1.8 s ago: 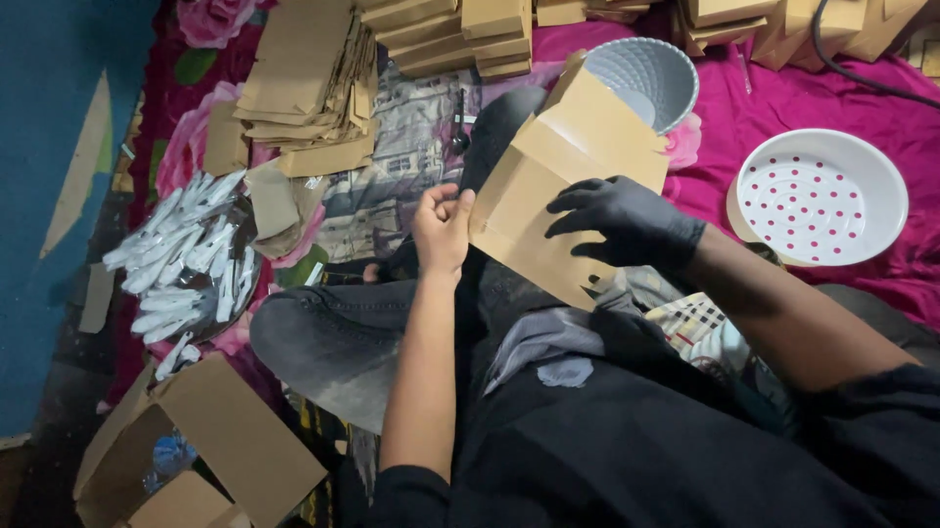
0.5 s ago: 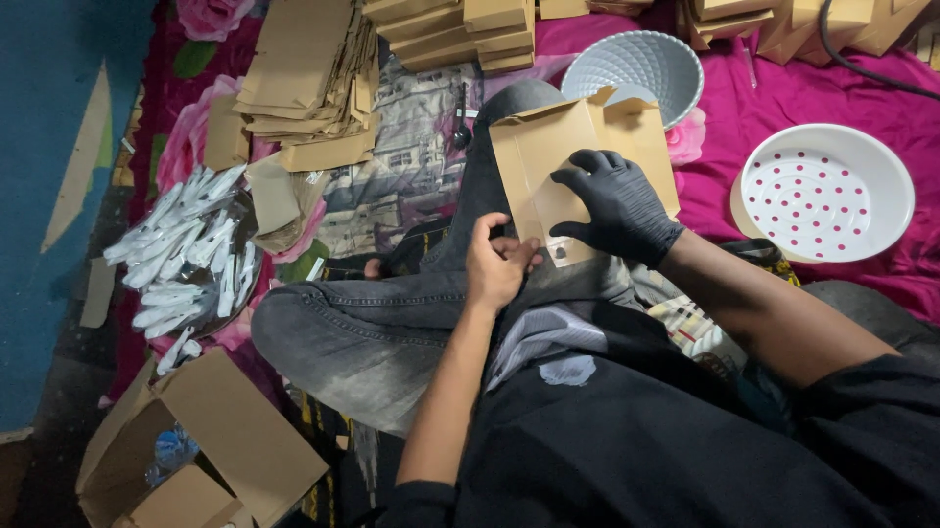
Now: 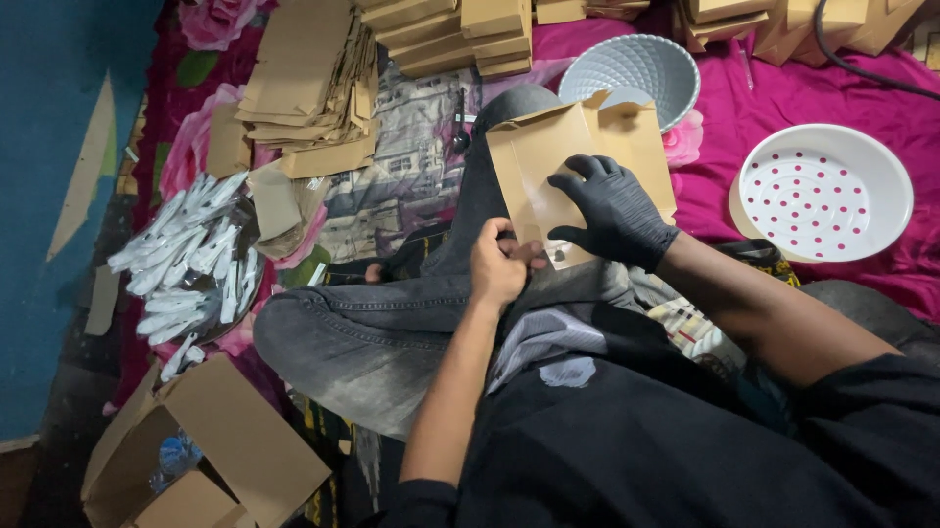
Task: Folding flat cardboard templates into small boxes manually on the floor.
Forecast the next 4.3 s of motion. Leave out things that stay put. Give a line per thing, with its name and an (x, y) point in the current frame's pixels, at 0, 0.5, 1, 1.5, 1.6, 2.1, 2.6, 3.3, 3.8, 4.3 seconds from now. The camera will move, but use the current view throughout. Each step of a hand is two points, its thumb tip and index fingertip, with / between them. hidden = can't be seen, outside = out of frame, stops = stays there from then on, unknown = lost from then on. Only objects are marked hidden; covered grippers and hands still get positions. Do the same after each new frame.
brown cardboard box template: (579, 170) (575, 168) (559, 159) stops
left hand: (537, 245)/(519, 231) (521, 243)/(511, 226) (496, 235)/(482, 223) (531, 241)/(524, 227) (532, 240)/(527, 228) (526, 239)/(520, 232) (515, 244)/(499, 230) (538, 247)/(529, 233) stops
right hand: (555, 237)/(556, 180) (566, 234)/(555, 182) (559, 230)/(564, 226) (556, 231)/(565, 226) (556, 232)/(565, 226) (557, 230)/(568, 223) (559, 232)/(568, 223) (558, 233)/(567, 224) (558, 254)/(563, 235) (560, 249)/(561, 234)

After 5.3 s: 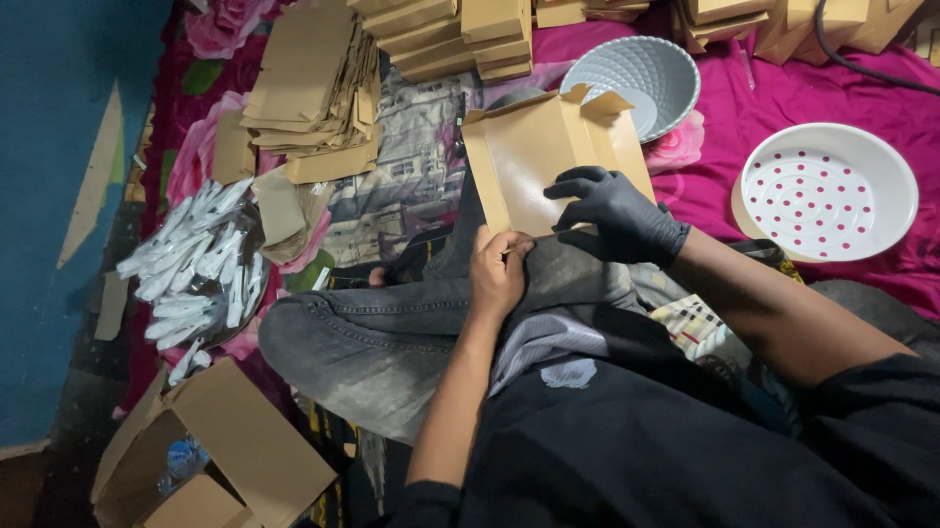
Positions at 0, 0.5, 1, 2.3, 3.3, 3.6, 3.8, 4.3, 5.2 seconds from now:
left hand: (531, 243)/(530, 242) (529, 241)/(523, 242) (533, 232)/(483, 204) (529, 239)/(493, 226) (501, 237)/(469, 227) (478, 225)/(458, 227) (518, 226)/(503, 223) (517, 226)/(518, 227) (542, 243)/(530, 243)
right hand: (557, 235)/(563, 229) (557, 234)/(568, 216) (559, 233)/(569, 202) (569, 232)/(563, 201) (574, 224)/(564, 198) (572, 233)/(566, 208) (569, 232)/(559, 204) (563, 249)/(562, 225) (557, 234)/(572, 217)

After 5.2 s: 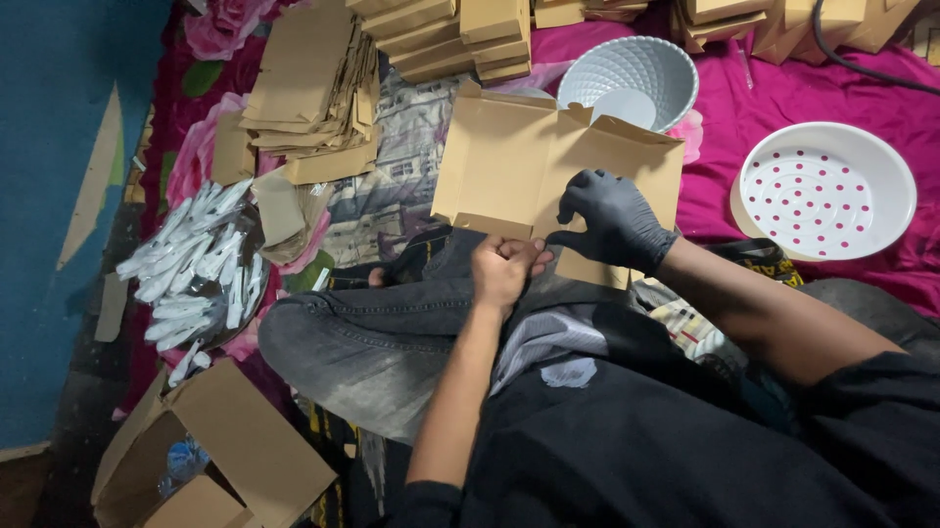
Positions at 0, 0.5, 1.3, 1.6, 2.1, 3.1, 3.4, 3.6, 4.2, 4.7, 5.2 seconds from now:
brown cardboard box template: (555, 177) (554, 178) (538, 174) (505, 173) (524, 176) (520, 174) (519, 174) (517, 176) (516, 178) (500, 179) (494, 174)
left hand: (541, 244)/(529, 243) (538, 241)/(530, 241) (515, 234)/(504, 234) (491, 228)/(481, 230) (509, 228)/(507, 228) (534, 233)/(531, 243) (534, 232)/(540, 246) (534, 233)/(539, 245) (534, 234)/(540, 249) (519, 237)/(520, 252) (492, 224)/(488, 230)
right hand: (556, 234)/(572, 218) (554, 242)/(565, 219) (579, 218)/(574, 210) (570, 283)/(572, 232) (572, 248)/(559, 232) (556, 238)/(574, 197) (559, 238)/(573, 197) (568, 242)/(574, 201) (578, 242)/(574, 199) (578, 235)/(571, 189) (576, 257)/(575, 233)

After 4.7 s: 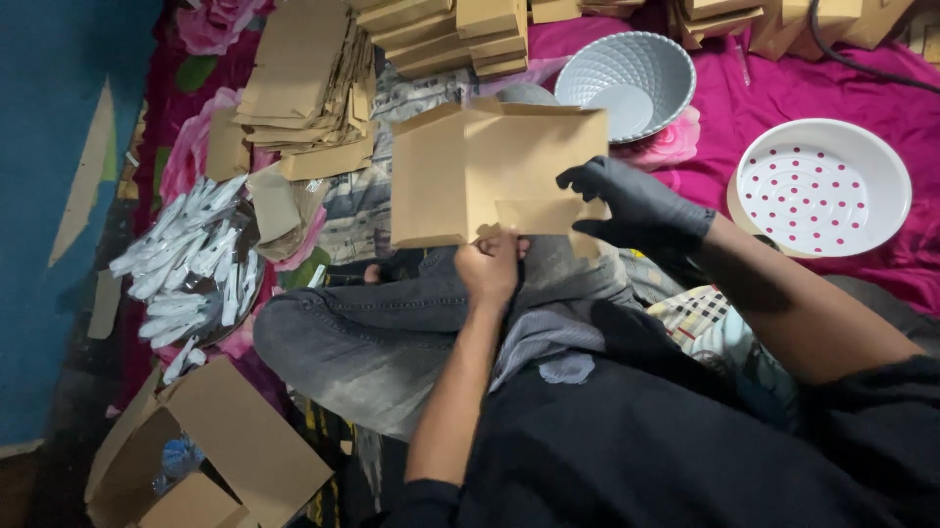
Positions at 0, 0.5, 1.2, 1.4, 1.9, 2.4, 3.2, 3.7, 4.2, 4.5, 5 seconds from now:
brown cardboard box template: (496, 173) (490, 167) (509, 168) (504, 171) (501, 167) (377, 125) (340, 127) (347, 118) (335, 99) (335, 105) (328, 109)
left hand: (516, 232)/(517, 246) (488, 219)/(484, 224) (533, 226)/(528, 228) (534, 228)/(529, 229) (528, 224)/(525, 225) (421, 183)/(412, 179) (358, 145)/(329, 129) (357, 141)/(356, 147) (341, 125)/(342, 118) stops
right hand: (574, 228)/(567, 182) (573, 251)/(571, 227) (564, 234)/(574, 203) (570, 235)/(573, 199) (575, 230)/(567, 194) (441, 165)/(437, 131) (325, 80)/(323, 82) (322, 73)/(316, 73) (332, 61)/(306, 47) (328, 97)/(314, 81) (336, 94)/(319, 80)

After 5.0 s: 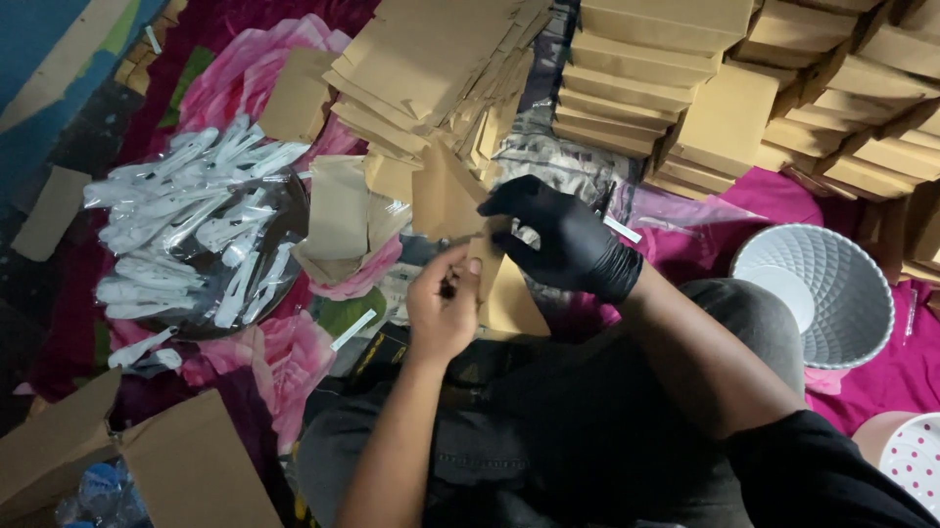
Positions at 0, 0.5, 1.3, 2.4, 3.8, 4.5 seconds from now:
brown cardboard box template: (470, 238) (462, 282) (460, 254) (459, 253) (456, 258) (461, 262)
left hand: (472, 264)/(477, 250) (375, 227)/(362, 219) (388, 239)/(358, 228) (463, 274)/(463, 265) (463, 277)/(460, 276) (473, 279)/(465, 275)
right hand: (498, 235)/(483, 209) (478, 278)/(459, 256) (498, 233)/(480, 221) (479, 255)/(459, 251) (481, 264)/(471, 241) (489, 270)/(489, 241)

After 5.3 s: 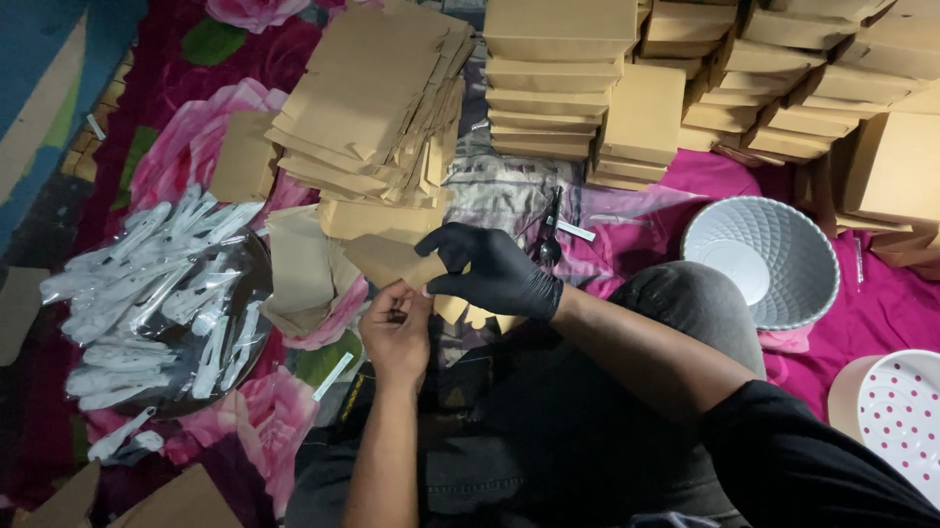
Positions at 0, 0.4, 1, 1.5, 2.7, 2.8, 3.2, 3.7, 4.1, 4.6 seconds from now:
brown cardboard box template: (416, 273) (419, 267) (418, 268) (420, 265) (417, 268) (417, 268) (417, 272) (400, 232) (437, 239) (399, 242)
left hand: (426, 290)/(420, 287) (426, 287)/(419, 293) (422, 288)/(419, 294) (419, 289)/(410, 280) (420, 291)/(417, 281) (419, 290)/(415, 280) (421, 293)/(414, 281) (470, 296)/(480, 290) (496, 309)/(501, 300) (426, 281)/(405, 245)
right hand: (431, 293)/(426, 251) (430, 282)/(425, 250) (433, 277)/(423, 249) (432, 271)/(423, 246) (437, 269)/(430, 247) (439, 271)/(430, 248) (445, 265)/(429, 252) (452, 246)/(447, 168) (470, 217)/(467, 165) (463, 228)/(427, 189)

